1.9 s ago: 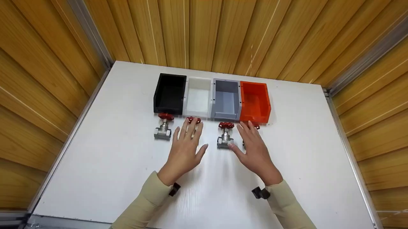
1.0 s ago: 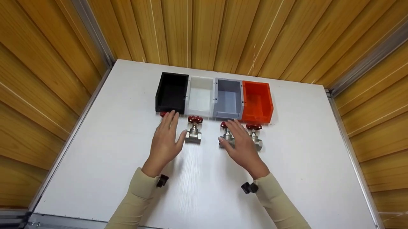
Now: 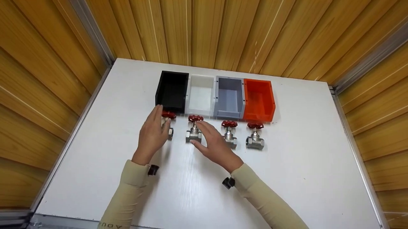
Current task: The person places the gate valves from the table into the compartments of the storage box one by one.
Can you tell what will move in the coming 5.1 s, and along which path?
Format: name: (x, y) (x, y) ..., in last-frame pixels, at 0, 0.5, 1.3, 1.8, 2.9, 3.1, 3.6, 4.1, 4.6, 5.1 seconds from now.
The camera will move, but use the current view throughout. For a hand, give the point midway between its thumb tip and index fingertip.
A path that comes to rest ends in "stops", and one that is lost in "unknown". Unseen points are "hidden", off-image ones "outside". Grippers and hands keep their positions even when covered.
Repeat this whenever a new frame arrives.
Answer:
left hand: (169, 115) (165, 113) (164, 109) (161, 107) (160, 101) stops
right hand: (196, 134) (187, 132) (180, 132) (177, 131) (174, 130) (174, 130) (172, 129) stops

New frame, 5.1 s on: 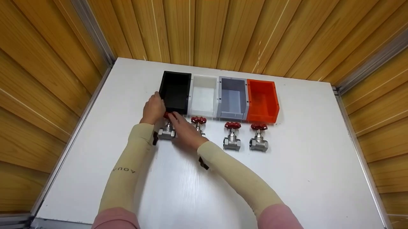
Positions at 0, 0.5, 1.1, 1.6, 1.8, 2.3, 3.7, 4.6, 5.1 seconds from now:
steel gate valve with red handwheel: (168, 127) (168, 127) (167, 127) (167, 127) (167, 127) (166, 127) (169, 123) (172, 115) (173, 111)
right hand: (174, 129) (173, 129) (172, 130) (172, 128) (174, 127) (174, 128) (175, 123) (177, 117) (178, 113)

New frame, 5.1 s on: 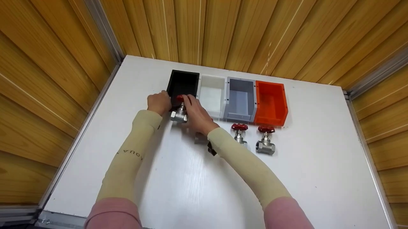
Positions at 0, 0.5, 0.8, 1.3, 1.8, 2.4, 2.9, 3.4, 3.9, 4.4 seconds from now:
steel gate valve with red handwheel: (180, 110) (181, 107) (182, 105) (180, 103) (181, 100) (181, 96) (181, 95) stops
right hand: (185, 112) (185, 109) (186, 107) (185, 105) (186, 102) (186, 98) (187, 96) (186, 96) stops

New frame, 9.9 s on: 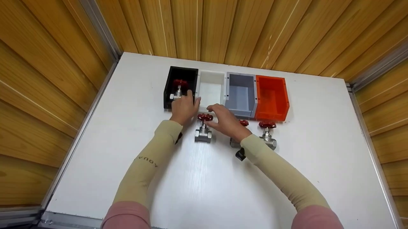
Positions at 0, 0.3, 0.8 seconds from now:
right hand: (209, 118) (209, 124) (209, 129)

